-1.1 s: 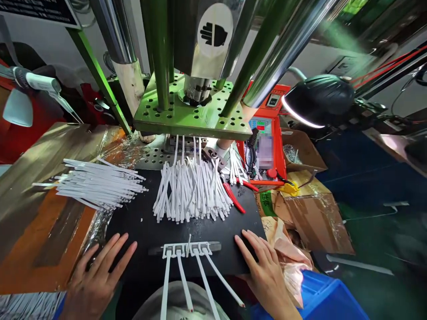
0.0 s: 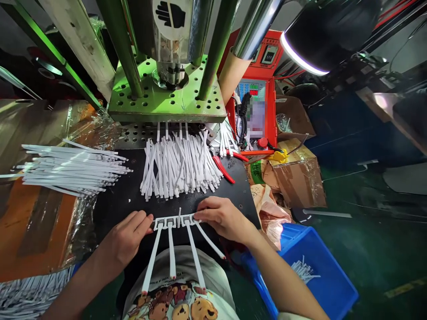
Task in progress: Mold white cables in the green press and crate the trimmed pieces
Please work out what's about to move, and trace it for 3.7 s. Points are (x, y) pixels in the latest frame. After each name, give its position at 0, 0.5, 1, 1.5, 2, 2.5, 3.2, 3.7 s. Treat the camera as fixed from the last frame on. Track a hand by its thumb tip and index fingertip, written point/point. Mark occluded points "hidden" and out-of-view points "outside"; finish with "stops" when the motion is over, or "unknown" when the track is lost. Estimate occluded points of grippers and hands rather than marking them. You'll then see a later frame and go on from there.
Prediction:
slotted metal fixture bar: (175, 221) (179, 219) (181, 226) (181, 226) (181, 226) (183, 227) (171, 225) (171, 225)
white plastic runner: (178, 218) (232, 193) (248, 215) (257, 207) hidden hidden hidden hidden
set of four white cables: (171, 251) (174, 242) (174, 240) (174, 240) (174, 240) (208, 223) hidden hidden
left hand: (146, 224)/(156, 220) (148, 229)/(155, 219) (231, 199)/(242, 198) unknown
right hand: (199, 212)/(190, 216) (248, 178)/(244, 173) (267, 195)/(259, 188) (314, 221)/(301, 209) (283, 222)/(281, 211) (202, 219)/(193, 222) (126, 157)/(127, 160) (178, 195)/(177, 197)

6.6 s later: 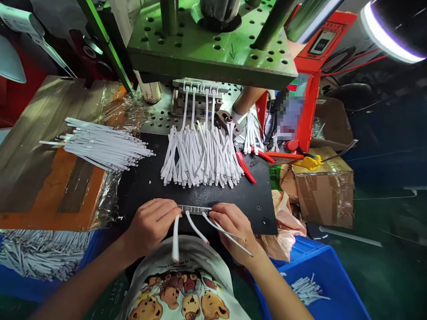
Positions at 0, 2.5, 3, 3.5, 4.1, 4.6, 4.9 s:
slotted metal fixture bar: (195, 210) (186, 136) hidden hidden hidden hidden hidden
set of four white cables: (197, 229) (189, 179) (192, 139) (194, 112) stops
left hand: (177, 212)/(182, 211) (160, 129)/(164, 126) unknown
right hand: (218, 219)/(208, 218) (218, 149)/(208, 133) unknown

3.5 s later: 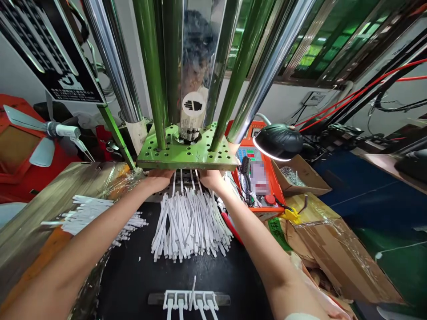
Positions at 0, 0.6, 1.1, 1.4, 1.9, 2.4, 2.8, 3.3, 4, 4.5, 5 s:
slotted metal fixture bar: (188, 299) (188, 299) (188, 299) (188, 299) (187, 297) (192, 299) (187, 300) (187, 300) (188, 297) (174, 272) (178, 279)
white plastic runner: (191, 293) (191, 293) (191, 293) (191, 293) (190, 290) (181, 254) (191, 269) (263, 270) hidden hidden hidden
set of four white cables: (181, 311) (181, 311) (181, 311) (181, 311) outside outside outside outside outside (172, 298) (160, 209)
left hand: (168, 175)/(178, 171) (126, 314)/(141, 282) unknown
right hand: (200, 171)/(193, 163) (246, 310)/(242, 279) (267, 311)/(244, 279) (265, 311)/(243, 278) (221, 316)/(214, 291) (198, 227)/(187, 230) (212, 237)/(203, 238) (291, 271)/(283, 258) outside/(211, 309) (184, 315)/(187, 318) (199, 209)/(208, 221)

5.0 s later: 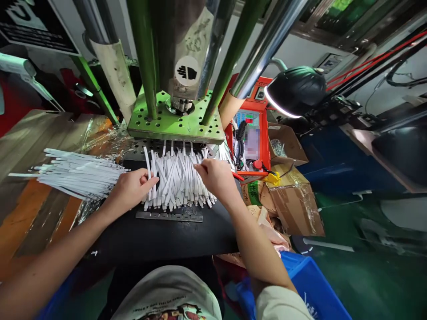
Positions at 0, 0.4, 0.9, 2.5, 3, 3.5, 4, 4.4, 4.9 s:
slotted metal fixture bar: (169, 217) (169, 217) (169, 217) (169, 217) (169, 217) (169, 217) (169, 217) (169, 217) (161, 226)
small bunch of white cable pieces: (225, 156) (225, 156) (221, 156) (249, 142) (254, 142) (251, 139) (253, 146) stops
left hand: (158, 180)/(151, 183) (155, 197)/(150, 191) (139, 220)/(151, 218) unknown
right hand: (192, 168)/(199, 178) (209, 181)/(221, 190) (217, 158)/(227, 160) (251, 151)/(254, 150) (256, 147)/(259, 143) (241, 146)/(240, 148) (160, 176)/(160, 179) (144, 176)/(143, 180) (170, 230)/(163, 231)

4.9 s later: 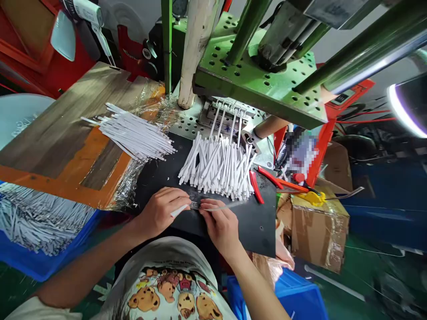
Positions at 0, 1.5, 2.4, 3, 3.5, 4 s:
slotted metal fixture bar: (230, 106) (230, 106) (230, 106) (237, 120) (243, 132) (236, 235)
white plastic runner: (232, 104) (232, 104) (232, 104) (241, 118) (248, 131) (244, 235)
set of four white cables: (222, 123) (222, 123) (222, 123) (219, 124) (233, 148) (253, 279)
set of four white cables: (180, 211) (188, 228) (185, 228) (211, 226) (211, 226) (206, 238)
left hand: (187, 206)/(190, 206) (175, 199)/(181, 197) (176, 205)/(182, 205) (226, 96)/(217, 100) (212, 127)/(217, 119) (167, 195)/(176, 194)
right hand: (204, 211)/(197, 209) (210, 214)/(205, 210) (217, 215)/(204, 208) (249, 107)/(251, 104) (275, 149)/(262, 145) (266, 253)/(258, 238)

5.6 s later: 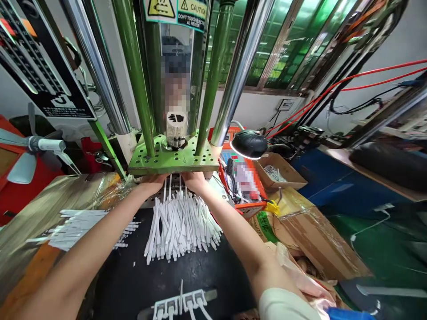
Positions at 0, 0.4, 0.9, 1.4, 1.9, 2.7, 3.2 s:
slotted metal fixture bar: (180, 304) (180, 304) (180, 304) (180, 304) (177, 301) (183, 286) (183, 286)
white plastic runner: (180, 298) (180, 298) (180, 298) (180, 298) (181, 294) (166, 262) (244, 233)
set of four white cables: (191, 313) (191, 313) (191, 313) (191, 313) outside (184, 313) (184, 313)
left hand: (165, 177)/(174, 170) (126, 303)/(136, 271) outside/(127, 288) outside/(127, 288) (145, 302)/(156, 296) (142, 254)/(153, 240) unknown
right hand: (183, 169)/(177, 161) (231, 288)/(225, 265) (240, 298)/(225, 270) (241, 298)/(226, 270) (205, 300)/(196, 298) (184, 222)/(175, 226) (266, 235)/(256, 226)

